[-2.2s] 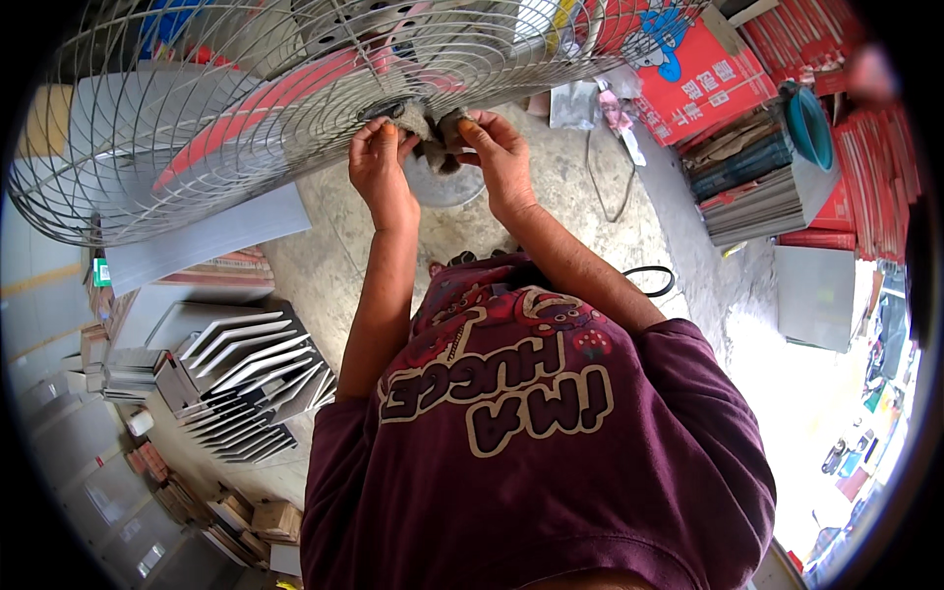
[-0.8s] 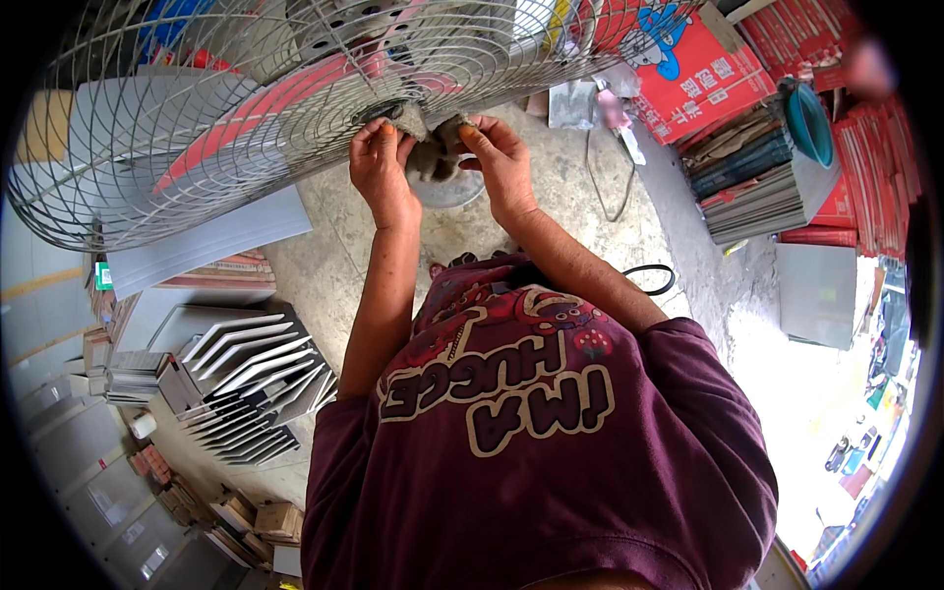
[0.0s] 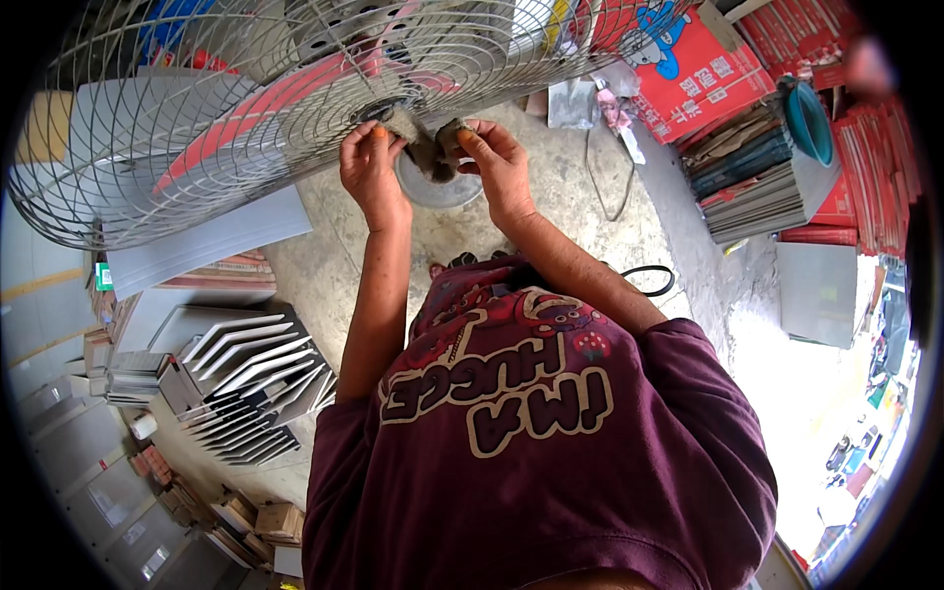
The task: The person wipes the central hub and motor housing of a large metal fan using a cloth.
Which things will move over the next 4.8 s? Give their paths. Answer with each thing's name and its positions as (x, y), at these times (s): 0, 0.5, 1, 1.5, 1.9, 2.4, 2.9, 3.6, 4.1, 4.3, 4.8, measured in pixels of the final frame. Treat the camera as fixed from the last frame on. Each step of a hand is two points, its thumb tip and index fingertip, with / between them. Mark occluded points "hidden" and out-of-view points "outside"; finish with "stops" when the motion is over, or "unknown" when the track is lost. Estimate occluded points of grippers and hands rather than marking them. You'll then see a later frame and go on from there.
gray-brown cleaning cloth: (428, 146) (421, 146) (432, 142) (413, 150) (415, 138) (423, 147) (432, 139) (439, 130) (422, 156) (416, 161) (391, 174)
left hand: (380, 127)/(372, 124) (355, 135)/(350, 132) (382, 121)/(374, 119) (356, 123)/(348, 120) (340, 129)/(332, 124) (365, 120)/(355, 117) (376, 130)/(366, 129) (388, 118)/(380, 113) (354, 136)/(346, 132) (334, 140)/(329, 134) (314, 147)/(312, 143)
right hand: (465, 132)/(462, 128) (466, 133)/(462, 128) (471, 131)/(468, 128) (470, 130)/(468, 126) (469, 128)/(466, 123) (477, 128)/(472, 125) (475, 129)/(471, 125) (478, 127)/(474, 122) (473, 127)/(469, 124) (474, 125)/(470, 115) (460, 174)/(458, 156)

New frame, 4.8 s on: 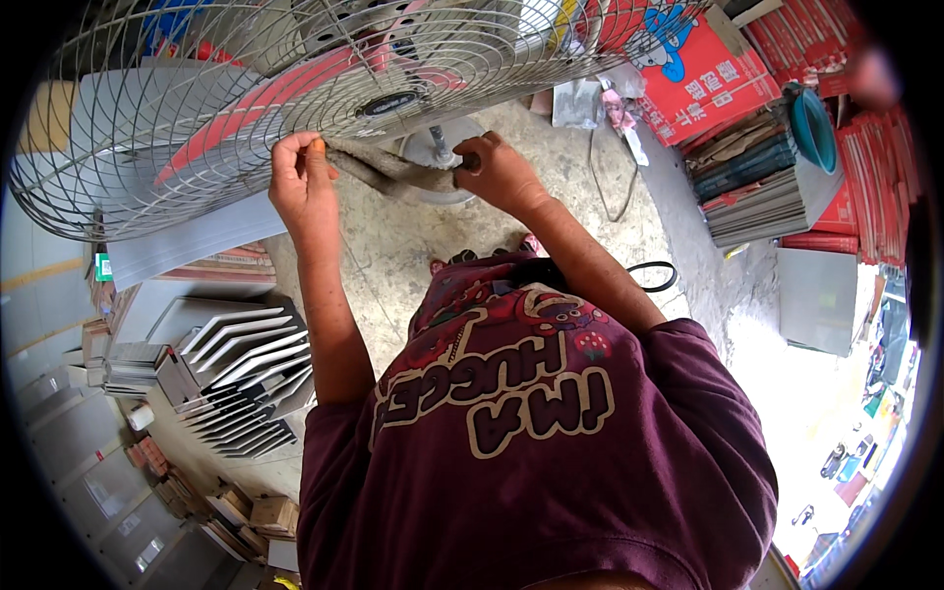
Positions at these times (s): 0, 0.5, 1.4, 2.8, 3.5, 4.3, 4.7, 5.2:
gray-brown cleaning cloth: (395, 170) (400, 185) (398, 172) (349, 158) (397, 156) (387, 137) (435, 148) (453, 113)
left hand: (318, 141)/(316, 137) (322, 167)/(310, 153) (338, 182)/(328, 179) (327, 193)/(317, 190) (350, 187)/(341, 180) (328, 187)/(321, 179) (378, 148)/(372, 145) (374, 113)/(368, 110)
right hand: (465, 171)/(463, 153) (472, 161)/(473, 156) (450, 119)/(439, 120) (367, 128)/(362, 117) (442, 101)/(435, 97) (436, 90)/(426, 86) (499, 112)/(487, 110) (512, 115)/(500, 110)

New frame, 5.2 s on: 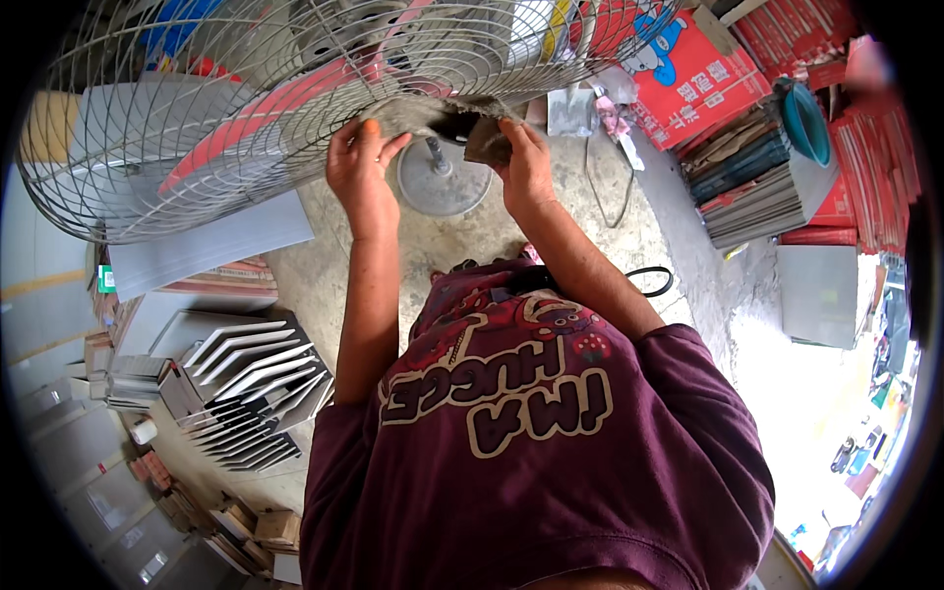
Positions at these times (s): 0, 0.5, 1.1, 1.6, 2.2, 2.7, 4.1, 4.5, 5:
gray-brown cleaning cloth: (445, 121) (426, 155) (451, 138) (432, 138) (459, 140) (431, 138) (427, 146) (435, 150) (442, 148)
left hand: (369, 123)/(364, 120) (336, 153)/(337, 152) (394, 118)/(392, 119) (330, 145)/(332, 142) (392, 124)/(389, 124) (348, 130)/(345, 127) (329, 149)/(329, 145) (346, 148)/(342, 147) (358, 135)/(354, 137)

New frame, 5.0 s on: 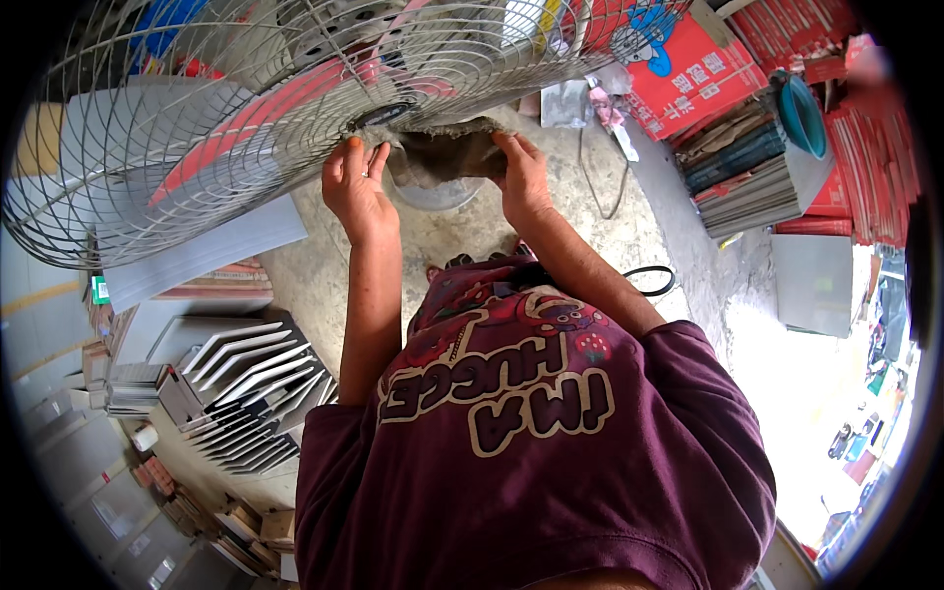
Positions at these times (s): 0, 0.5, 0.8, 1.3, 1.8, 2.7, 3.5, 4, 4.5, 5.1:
gray-brown cleaning cloth: (441, 150) (459, 144) (440, 146) (470, 140) (430, 157) (426, 165) (452, 153) (446, 137) (380, 172) (354, 165)
left hand: (354, 140)/(349, 141) (389, 124)/(386, 122) (352, 135)/(347, 135) (398, 121)/(396, 120) (340, 136)/(335, 136) (331, 153)/(325, 152) (389, 127)/(385, 127) (344, 134)/(338, 133) (281, 188)/(278, 188) (310, 192)/(306, 189)
right hand: (498, 133)/(489, 134) (503, 134)/(494, 134) (500, 133)/(490, 134) (503, 135)/(495, 135) (496, 135)/(486, 135) (493, 136)/(485, 137) (503, 136)/(495, 135) (500, 132)/(487, 129) (456, 133)/(445, 132) (398, 121)/(383, 123)

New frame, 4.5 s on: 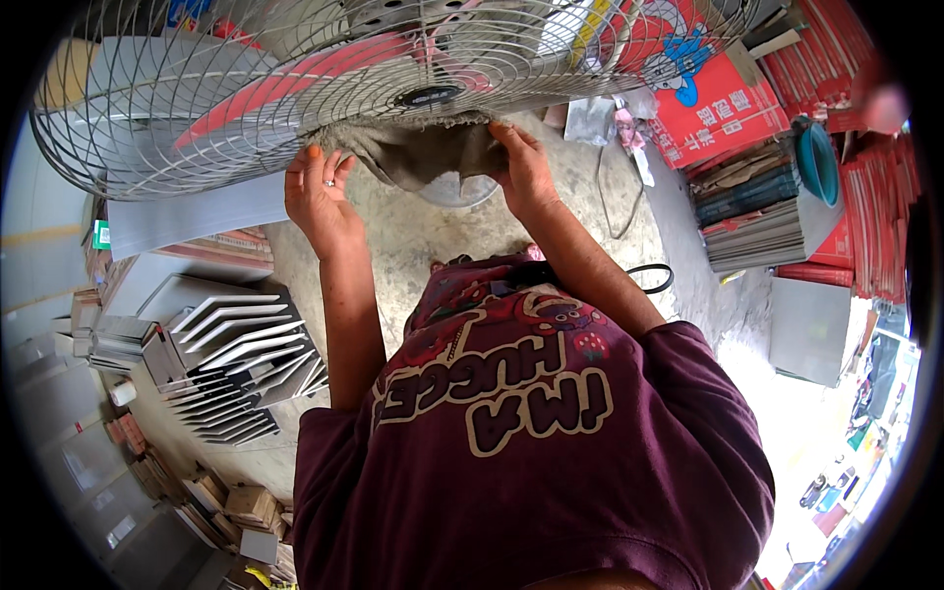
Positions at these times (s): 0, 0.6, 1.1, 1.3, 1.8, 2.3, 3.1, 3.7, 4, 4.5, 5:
gray-brown cleaning cloth: (415, 150) (389, 141) (432, 135) (433, 144) (394, 149) (414, 127) (446, 132) (450, 123) (455, 127) (451, 111) (463, 119)
left hand: (314, 150)/(310, 150) (341, 161)/(336, 158) (357, 152)/(354, 147) (360, 158)/(358, 154) (336, 172)/(330, 171) (350, 166)/(346, 160) (366, 172)/(363, 165) (369, 170)/(366, 163) stops
right hand: (494, 126)/(482, 124) (440, 105)/(424, 105) (492, 90)/(477, 84) (489, 95)/(475, 91) (450, 103)/(433, 102) (452, 76)/(445, 81) (492, 74)/(486, 72) (525, 67)/(519, 65) (499, 63)/(495, 59) (524, 51)/(522, 50) (516, 62)/(516, 56)

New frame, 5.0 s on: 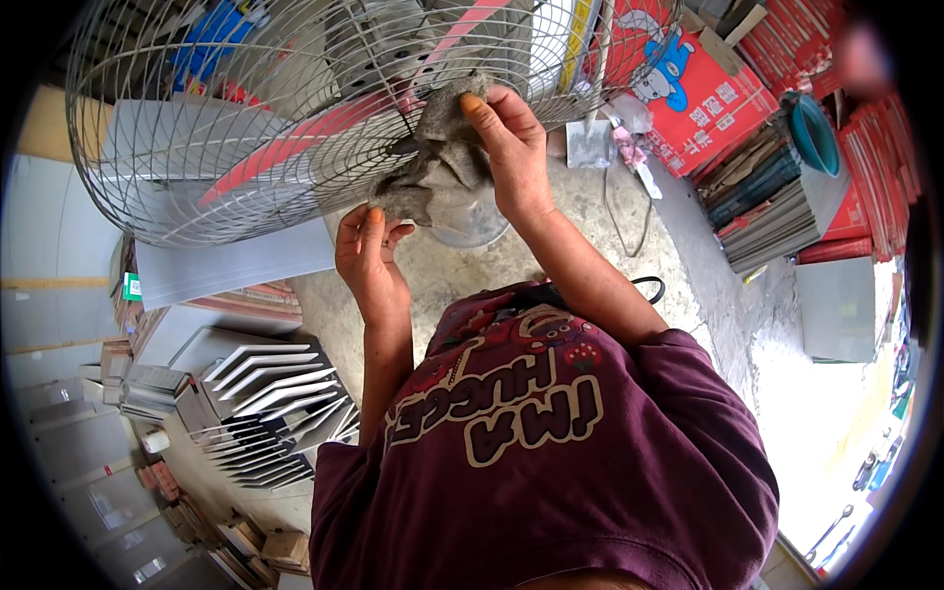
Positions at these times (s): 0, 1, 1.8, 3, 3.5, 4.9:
gray-brown cleaning cloth: (441, 159) (440, 180) (409, 177) (407, 131) (399, 127) (397, 116)
left hand: (373, 213)/(369, 206) (339, 196)/(330, 191) (306, 199)/(297, 190) (395, 166)/(377, 127) (396, 170)/(380, 131) (390, 164)/(376, 121)
right hand: (475, 102)/(475, 97) (535, 119)/(533, 109) (477, 113)/(474, 88) (445, 148)/(442, 88) (432, 162)/(414, 107) (434, 158)/(420, 93)

